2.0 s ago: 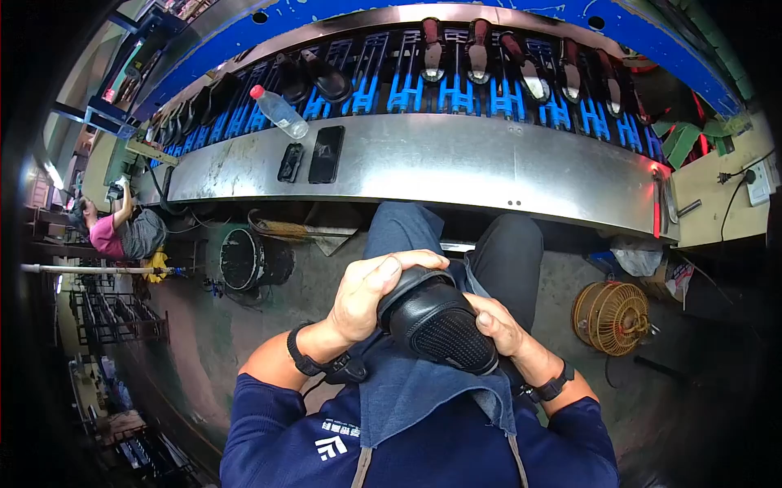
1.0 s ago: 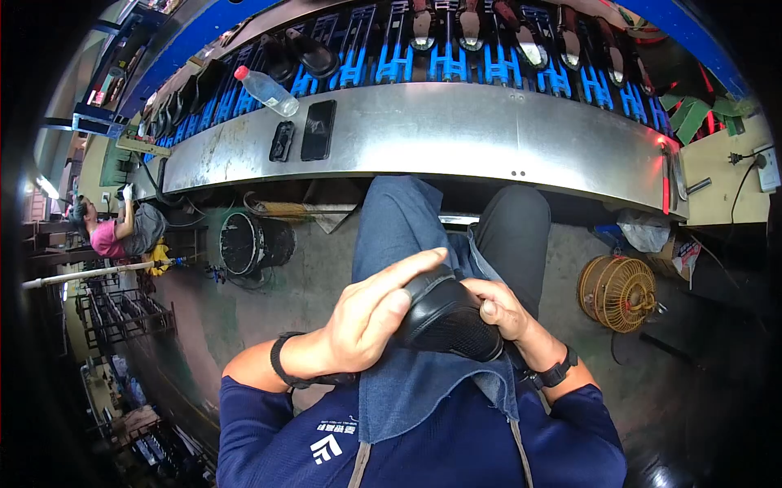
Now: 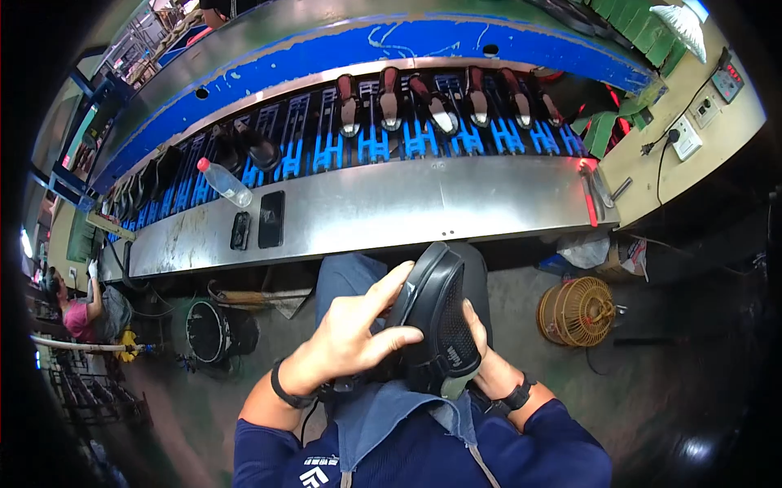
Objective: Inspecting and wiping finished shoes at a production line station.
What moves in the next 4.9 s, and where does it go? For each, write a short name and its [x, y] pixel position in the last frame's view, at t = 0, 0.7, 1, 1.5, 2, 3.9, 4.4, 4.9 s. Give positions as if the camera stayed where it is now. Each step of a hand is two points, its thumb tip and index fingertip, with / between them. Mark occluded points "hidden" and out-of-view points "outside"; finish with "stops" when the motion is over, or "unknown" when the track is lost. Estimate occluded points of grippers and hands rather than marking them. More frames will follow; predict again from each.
black slip-on shoe on green last: [440, 320] [432, 321] [438, 318] [446, 309] [332, 303] [402, 289] [389, 229] [398, 247]
left hand: [418, 339]/[406, 263] [406, 298]/[406, 261] [417, 308]/[412, 266] [418, 330]/[420, 264] [294, 287]/[342, 268] [379, 393]/[379, 391] [389, 287]/[385, 274] [379, 263]/[385, 254]
right hand: [466, 295]/[417, 295] [460, 295]/[411, 298] [460, 295]/[413, 297] [464, 288]/[425, 283] [365, 357]/[368, 297] [415, 381]/[414, 374] [406, 288]/[414, 262] [395, 268]/[406, 245]

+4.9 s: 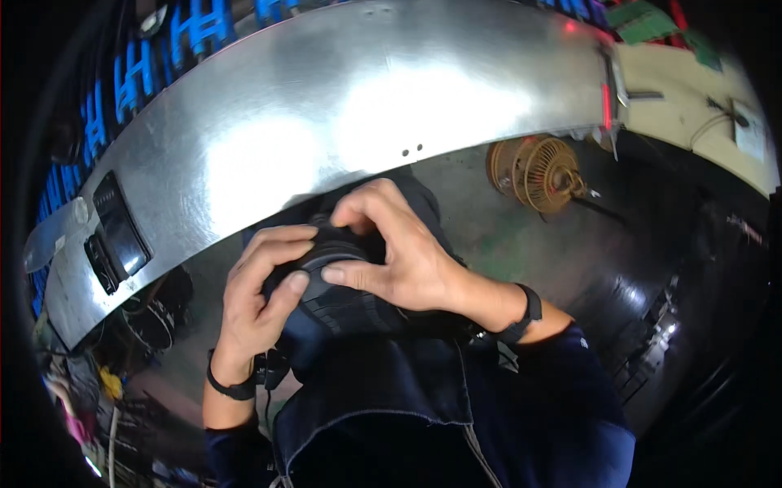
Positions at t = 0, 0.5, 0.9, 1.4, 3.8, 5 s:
black slip-on shoe on green last: [336, 268] [273, 386] [286, 308] [441, 311] [62, 126] [62, 126]
black slip-on shoe on green last: hidden hidden hidden hidden [427, 258] [457, 364]
left hand: [306, 279]/[307, 253] outside/[391, 475] [294, 351]/[284, 278] [384, 325]/[364, 282] unknown
right hand: [336, 276]/[340, 220] outside [327, 372]/[323, 296] [507, 282]/[488, 252] [447, 224]/[390, 240] [486, 326]/[418, 313]

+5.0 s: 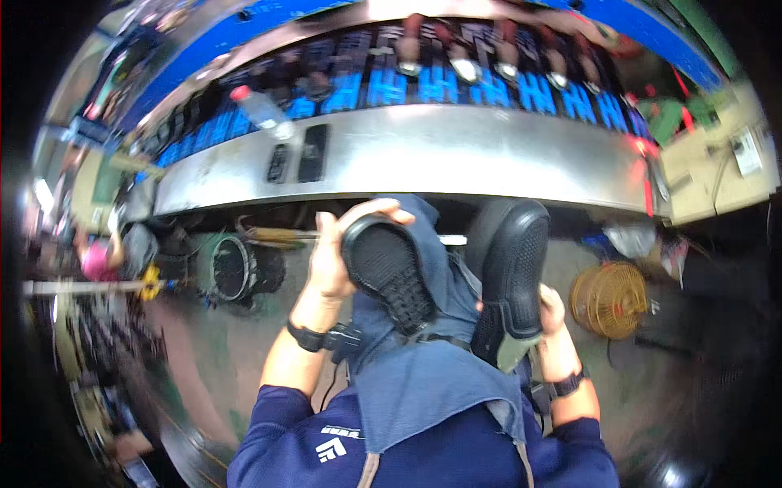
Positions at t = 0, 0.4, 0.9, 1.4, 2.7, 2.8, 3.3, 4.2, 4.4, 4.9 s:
black slip-on shoe on green last: [513, 283] [443, 323] [463, 310] [464, 310] [538, 279] [535, 279] [445, 215] [431, 284] stops
black rubber sole: [389, 273] [410, 251] [433, 267] [432, 274] [499, 241] [499, 240] [473, 162] [473, 262] [460, 267] [448, 263]
left hand: [315, 209]/[394, 200] [363, 207]/[430, 205] [408, 253]/[462, 240] [417, 266]/[466, 250] [491, 284]/[503, 209] [489, 276]/[507, 207] [453, 219]/[421, 163] [397, 267]/[440, 235] [393, 273]/[435, 232] [384, 245]/[428, 236]
right hand: [539, 278]/[492, 273] [483, 306]/[441, 278] unknown

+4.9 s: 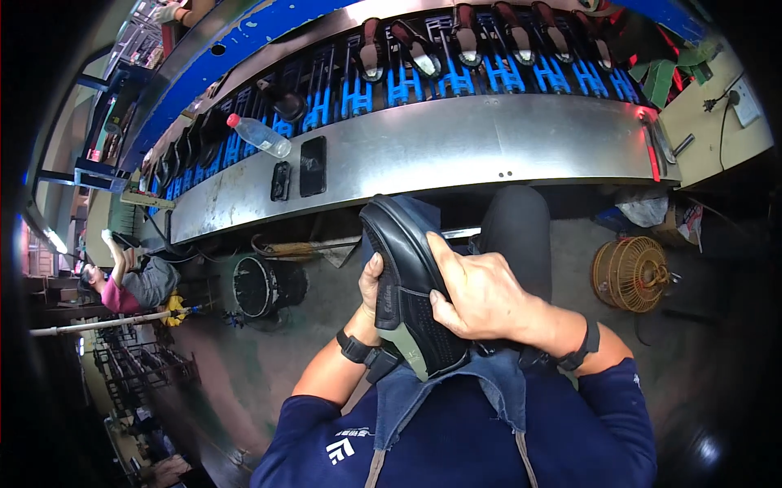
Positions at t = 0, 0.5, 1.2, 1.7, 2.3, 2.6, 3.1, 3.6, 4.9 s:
black slip-on shoe on green last: [409, 287] [420, 279] [456, 230] [445, 182] [451, 180] [403, 187] [448, 253] [458, 209] [349, 99]
black rubber sole: [434, 262] [428, 334] [474, 295] [455, 211] [467, 208] [440, 212] [458, 222] [458, 179] [359, 139]
left hand: [370, 250]/[416, 236] [404, 222]/[433, 231] [465, 353]/[462, 348] [449, 228]/[441, 215] [454, 216]/[452, 196] [420, 232]/[448, 173] [461, 267]/[429, 203] [465, 206]/[445, 181] [359, 106]/[361, 112]
right hand: [442, 296]/[436, 233] [434, 297]/[408, 263] [503, 338]/[505, 330] [464, 224]/[470, 198] [476, 190]/[459, 186] [510, 207]/[447, 181] [463, 255]/[469, 179] [467, 198]/[470, 170] [408, 71]/[411, 69]

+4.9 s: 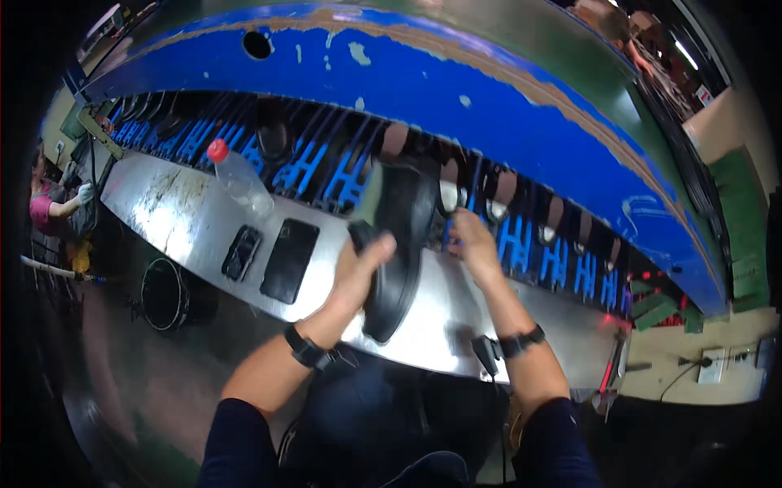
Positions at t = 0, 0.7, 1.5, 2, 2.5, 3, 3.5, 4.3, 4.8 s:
black slip-on shoe on green last: [393, 244] [295, 150] stops
black slip-on shoe on green last: [393, 142] [470, 303] [521, 471] [460, 468] [458, 455] outside outside outside outside
black rubber sole: hidden hidden [468, 407] [373, 419] [345, 469] outside outside outside outside
left hand: [392, 242]/[381, 229] [441, 253]/[457, 217] [405, 486]/[422, 484] [386, 380]/[380, 347] [290, 405]/[360, 420] [380, 487]/[413, 461] outside outside outside
right hand: [462, 219]/[460, 207] [507, 310]/[491, 292] [504, 449]/[536, 438] [493, 447]/[454, 433] [495, 420]/[444, 430] outside/[406, 478] outside/[406, 486] outside/[408, 487] outside/[412, 482]

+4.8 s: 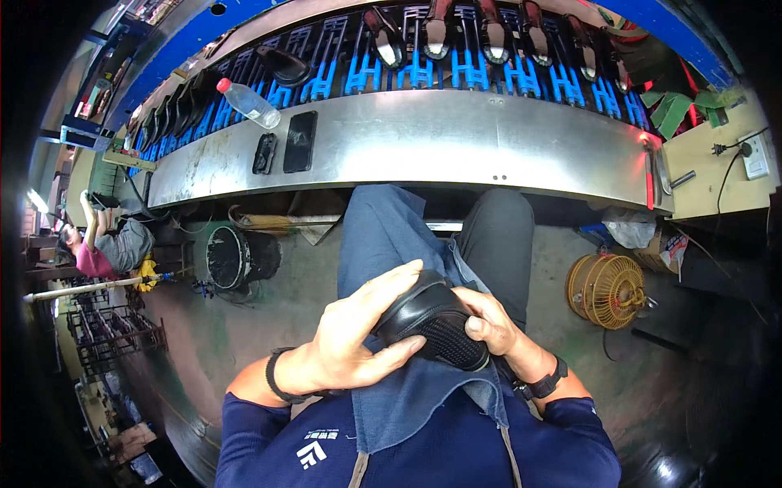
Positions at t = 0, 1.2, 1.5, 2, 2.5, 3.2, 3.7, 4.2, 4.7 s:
black slip-on shoe on green last: [437, 323] [489, 279] [382, 242] [373, 286] [417, 240] [437, 230] [443, 204] [448, 199] [410, 299]
black rubber sole: [406, 301] [464, 262] [409, 200] [421, 264] [440, 234] [435, 274] [446, 250] [448, 191] [406, 380]
left hand: [416, 341]/[416, 272] [452, 310]/[474, 217] [351, 225]/[382, 198] [325, 258]/[382, 225] [384, 194]/[414, 198] [420, 243]/[429, 243] [431, 263]/[431, 240] [441, 203]/[442, 188] [387, 304]/[405, 185]
right hand: [464, 323]/[437, 299] [521, 258]/[469, 245] [403, 293]/[426, 236] [402, 253]/[378, 215] [449, 301]/[424, 277] [444, 246]/[446, 245] [451, 263]/[461, 232] [453, 207]/[465, 179] [499, 240]/[454, 169]

